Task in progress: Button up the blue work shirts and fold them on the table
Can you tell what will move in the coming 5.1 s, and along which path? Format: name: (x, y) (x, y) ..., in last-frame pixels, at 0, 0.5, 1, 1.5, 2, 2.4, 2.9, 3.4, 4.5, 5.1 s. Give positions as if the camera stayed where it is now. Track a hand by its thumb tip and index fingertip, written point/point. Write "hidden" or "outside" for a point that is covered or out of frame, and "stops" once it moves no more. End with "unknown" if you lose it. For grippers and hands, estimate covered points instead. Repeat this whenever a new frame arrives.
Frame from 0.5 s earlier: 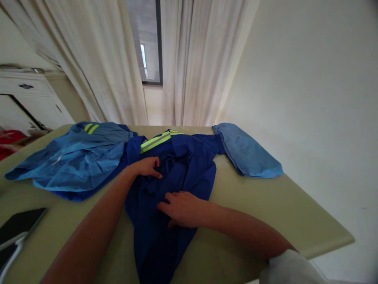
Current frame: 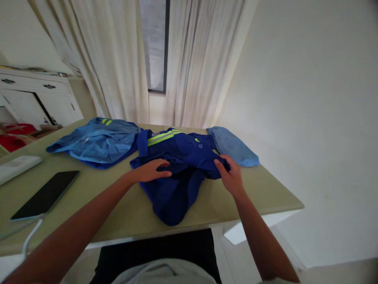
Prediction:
dark blue work shirt with yellow stripes: (176, 162) (175, 176) (174, 188) (163, 176) (164, 169) (165, 170) (165, 173) (165, 175) (165, 180) (167, 176)
right hand: (216, 159)/(215, 157) (268, 191)/(248, 197) (194, 173)/(194, 164) (184, 164)/(187, 156) (184, 153)/(186, 148) (187, 153)/(190, 148) (188, 153)/(191, 149) (188, 155)/(191, 151) (190, 158)/(192, 153) (190, 157)/(192, 153)

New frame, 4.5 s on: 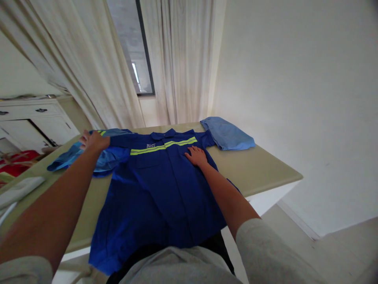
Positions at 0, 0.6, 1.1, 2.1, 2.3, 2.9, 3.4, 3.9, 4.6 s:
left hand: (113, 131)/(102, 131) (149, 156)/(149, 154) (173, 162)/(177, 154) (169, 158)/(169, 155) (171, 162)/(172, 157) (166, 163)/(172, 155) (165, 161)/(171, 153) (165, 159)/(172, 149) (166, 160)/(170, 149)
right hand: (185, 153)/(188, 148) (186, 152)/(188, 148) (180, 149)/(182, 150) (178, 160)/(177, 157) (179, 157)/(178, 157) (172, 156)/(173, 156) (170, 156)/(169, 156) (171, 154)/(171, 154) (175, 154)/(175, 154)

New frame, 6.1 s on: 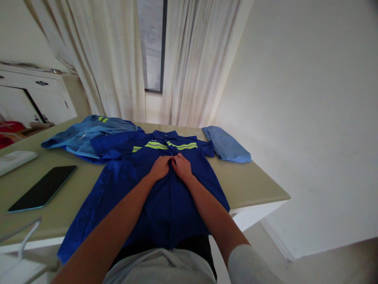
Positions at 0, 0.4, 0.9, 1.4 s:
left hand: (166, 162)/(174, 157) (169, 161)/(174, 151) (170, 158)/(171, 156) (171, 160)/(169, 164)
right hand: (172, 160)/(172, 161) (176, 160)/(175, 160) (169, 173)/(168, 167) (172, 168)/(172, 168)

